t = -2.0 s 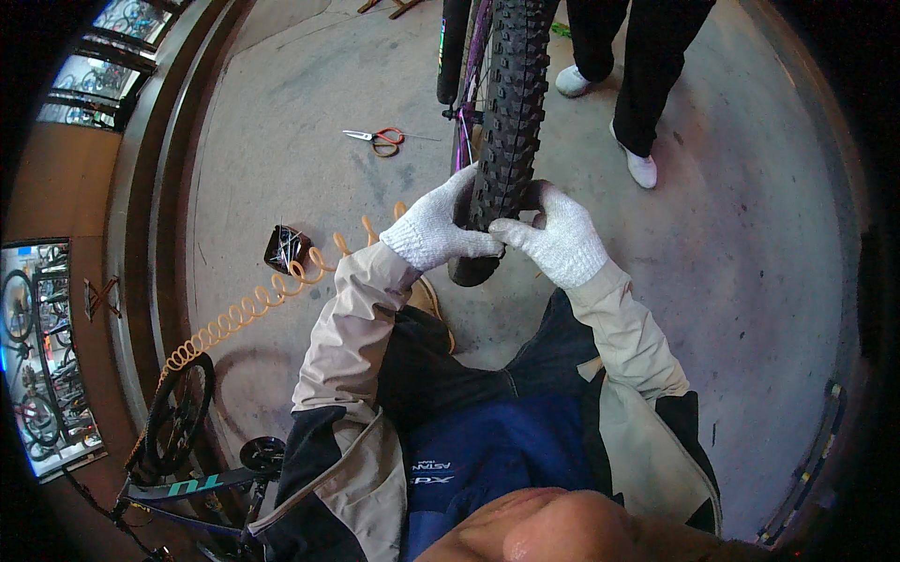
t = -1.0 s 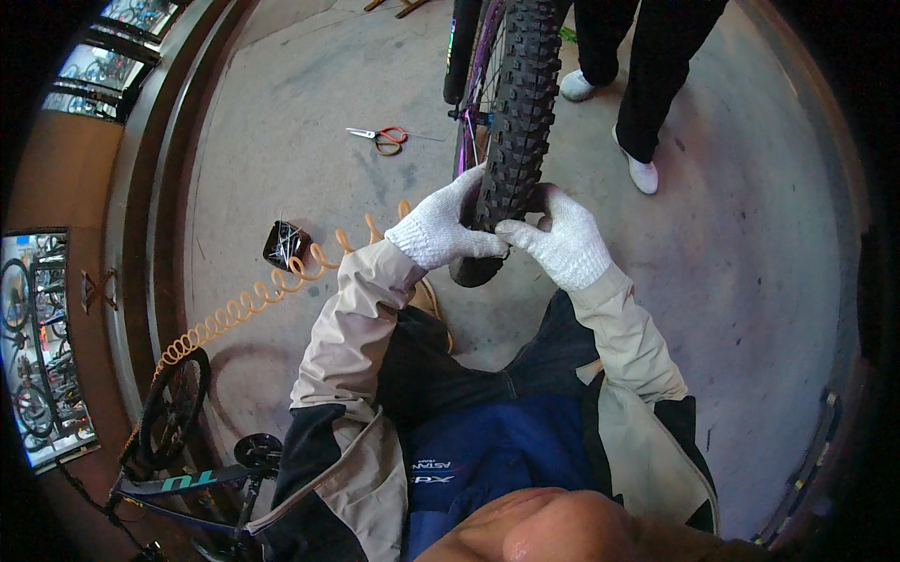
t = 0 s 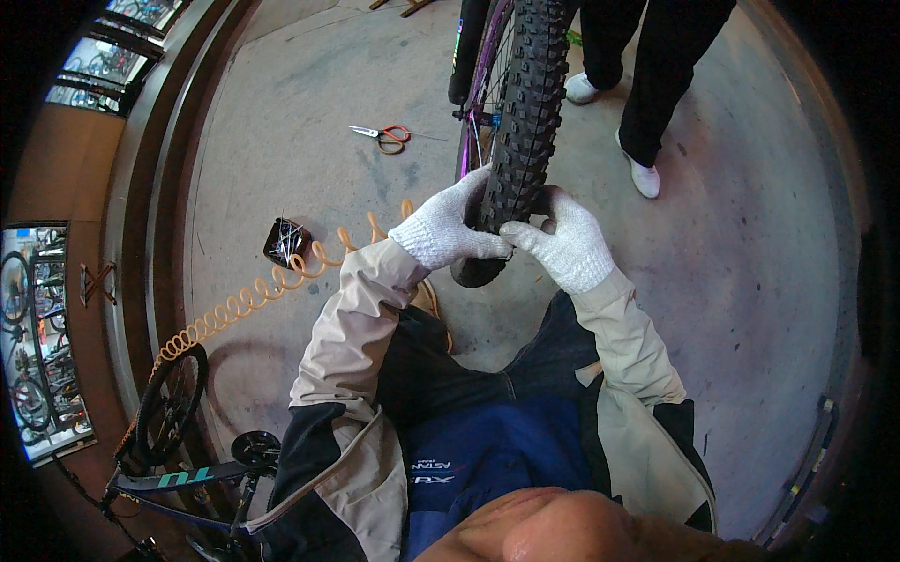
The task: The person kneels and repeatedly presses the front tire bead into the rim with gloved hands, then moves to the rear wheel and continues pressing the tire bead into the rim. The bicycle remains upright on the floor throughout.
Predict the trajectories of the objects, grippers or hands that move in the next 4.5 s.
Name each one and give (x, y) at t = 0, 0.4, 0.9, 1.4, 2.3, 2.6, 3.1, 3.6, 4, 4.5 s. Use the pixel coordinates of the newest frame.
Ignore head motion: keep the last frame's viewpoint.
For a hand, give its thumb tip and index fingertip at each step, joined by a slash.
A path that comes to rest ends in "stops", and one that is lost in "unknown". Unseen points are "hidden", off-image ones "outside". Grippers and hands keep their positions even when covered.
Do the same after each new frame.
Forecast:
orange coiled air hose with black nozzle: (267, 289) (267, 289) (267, 289) (267, 289) (264, 297) (262, 294) (251, 293) (255, 298) (254, 295) (242, 310)
turquoise bicycle with purple rims: (513, 87) (513, 87) (513, 87) (517, 82) (509, 38) outside stops
left hand: (510, 252)/(497, 168) (509, 255)/(503, 176) (509, 254)/(503, 178) (510, 254)/(504, 176) (469, 236)/(481, 228) (474, 243)/(489, 235) (474, 232)/(486, 222) (483, 244)/(492, 213) (482, 239)/(486, 220) (480, 241)/(492, 224)
right hand: (504, 228)/(524, 204) (505, 229)/(525, 204) (505, 227)/(523, 209) (507, 232)/(527, 209) (539, 206)/(529, 205) (534, 215)/(526, 211) (535, 223)/(528, 218) (531, 214)/(517, 210) (520, 210)/(507, 204) (521, 218)/(498, 209)

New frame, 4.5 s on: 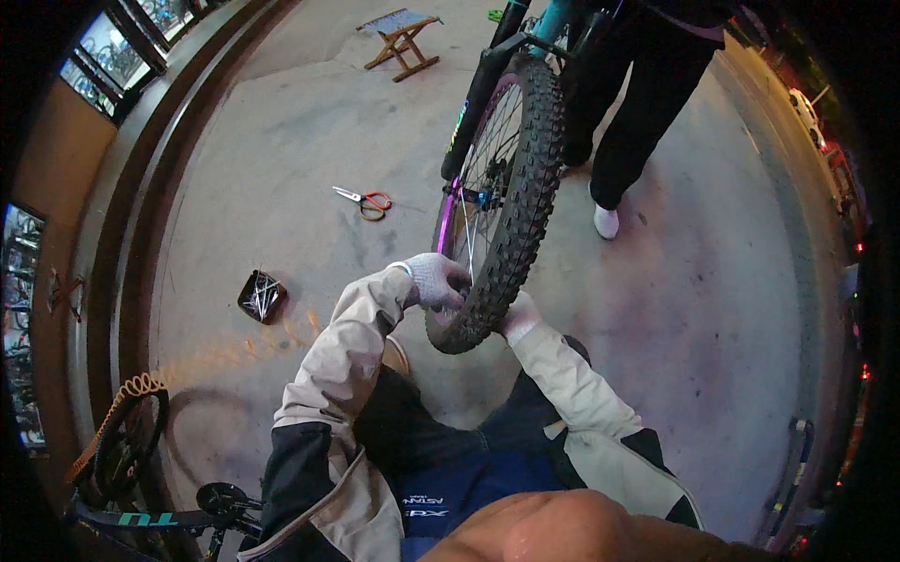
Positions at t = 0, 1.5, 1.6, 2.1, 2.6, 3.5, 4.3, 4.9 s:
orange coiled air hose with black nozzle: (232, 353) (245, 326) (245, 334) (241, 328) (240, 331) (242, 327) (204, 325) (118, 352)
left hand: (463, 305)/(472, 291) (424, 264)/(420, 261) (424, 265)/(420, 263) (422, 267)/(419, 265) (426, 265)/(420, 261) (427, 273)/(423, 266) (407, 273)/(403, 269) (227, 393)/(228, 385)
right hand: (498, 286)/(478, 277) (482, 297)/(472, 292) (478, 298)/(468, 293) (474, 294)/(466, 292) (478, 294)/(473, 298) (483, 296)/(474, 300) (518, 332)/(524, 339) (545, 202)/(540, 174)

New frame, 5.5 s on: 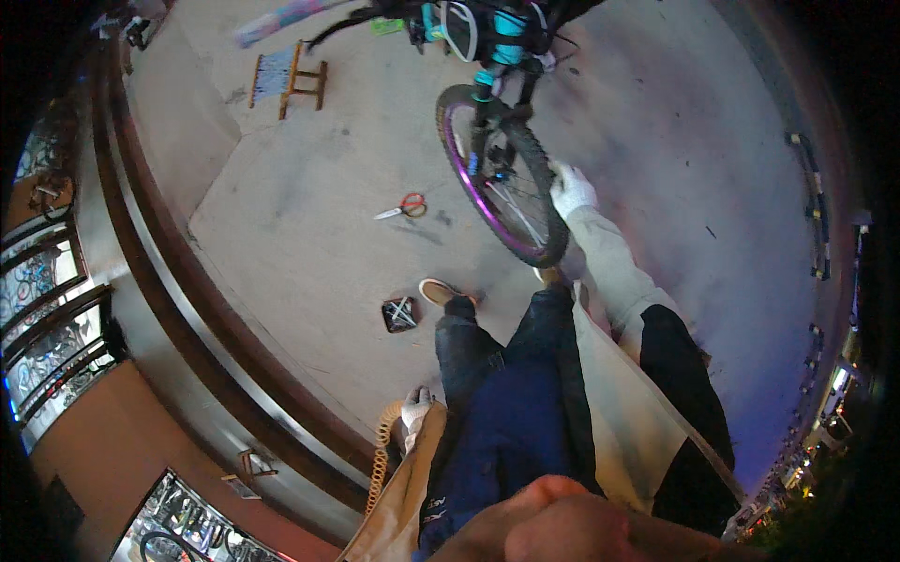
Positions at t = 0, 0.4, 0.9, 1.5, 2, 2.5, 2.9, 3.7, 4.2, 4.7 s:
orange coiled air hose with black nozzle: (382, 443) hidden hidden hidden hidden (306, 181) (270, 133) (341, 40) (347, 63) (356, 75)
turquoise bicycle with purple rims: (489, 77) (489, 77) (489, 77) (489, 77) (489, 77) (489, 77) (489, 77) (489, 77) (467, 70) (449, 46)
wooden folding stool with blue seat: (285, 79) (285, 79) (285, 79) (285, 79) (285, 79) (285, 79) (276, 76) (320, 25) outside outside
left hand: (425, 387)/(426, 386) (342, 363)/(345, 365) (247, 256)/(252, 258) (185, 172)/(190, 174) (204, 80)/(207, 83) outside (297, 64)/(299, 68) (324, 9)/(328, 13) outside outside
right hand: (557, 186)/(552, 169) (558, 183)/(561, 171) (468, 222)/(482, 221) (331, 167)/(341, 171) (302, 149)/(302, 158) (303, 117)/(299, 125) (298, 90)/(288, 103) (395, 19)/(395, 24) (414, 13)/(415, 31) (428, 18)/(432, 33)

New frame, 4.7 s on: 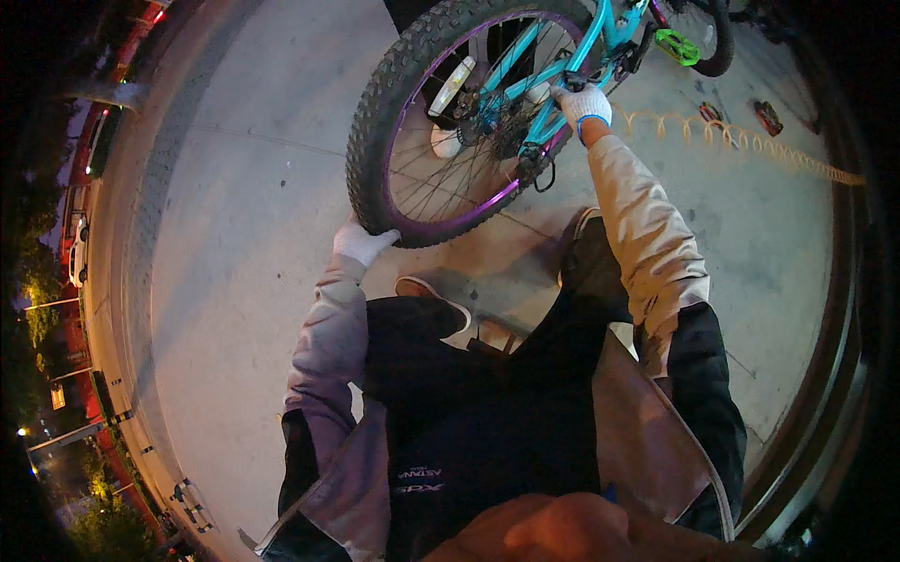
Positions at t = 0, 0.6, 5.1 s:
orange coiled air hose with black nozzle: (717, 133) (712, 123) (637, 170)
turquoise bicycle with purple rims: (584, 59) (579, 62) (603, 37)
left hand: (396, 233)/(371, 214) (344, 151)/(309, 119) unknown
right hand: (551, 87)/(569, 86) (549, 91)/(570, 90) (419, 209)/(442, 184)

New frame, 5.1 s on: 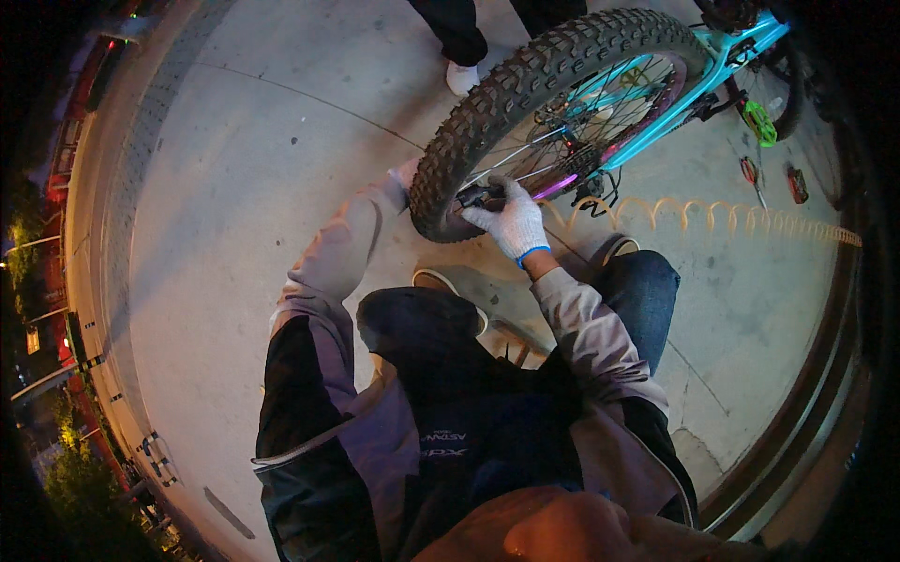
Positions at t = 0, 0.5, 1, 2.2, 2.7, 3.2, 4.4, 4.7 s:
orange coiled air hose with black nozzle: (689, 215) (689, 223) (704, 210) (767, 243) stops
right hand: (466, 208)/(494, 182) (464, 211)/(486, 200) (469, 225)/(485, 194) (597, 225)/(616, 181) (637, 164)/(650, 136) (625, 148)/(634, 119) (627, 154)/(632, 136) (623, 161)/(626, 145)

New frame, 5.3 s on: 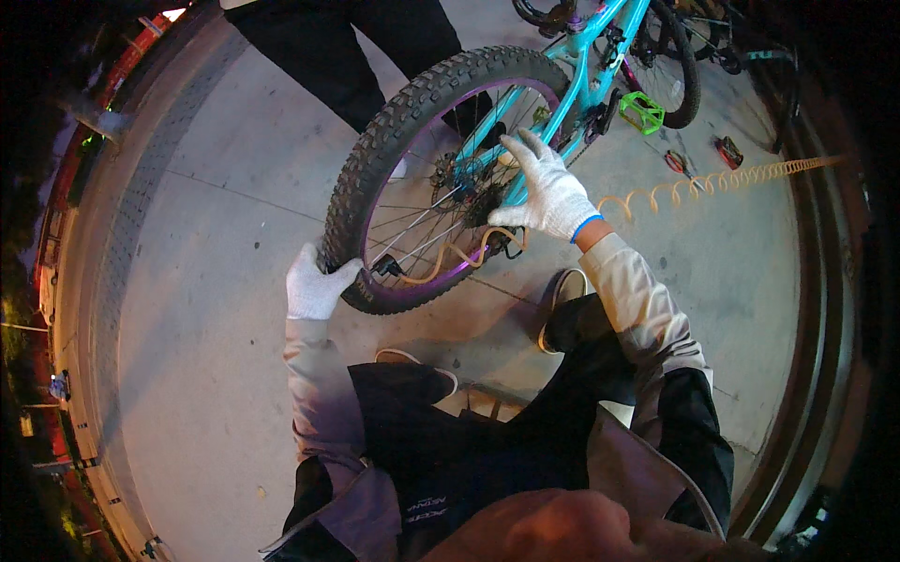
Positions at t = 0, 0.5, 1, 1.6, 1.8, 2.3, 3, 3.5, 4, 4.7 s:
right hand: (496, 219)/(507, 140) (525, 182)/(538, 140) (585, 151)/(599, 147) (530, 207)/(521, 179) (528, 218)/(521, 184) (524, 204)/(529, 198) (584, 139)/(594, 122) (534, 198)/(539, 189) (530, 213)/(531, 202) (529, 217)/(529, 207)

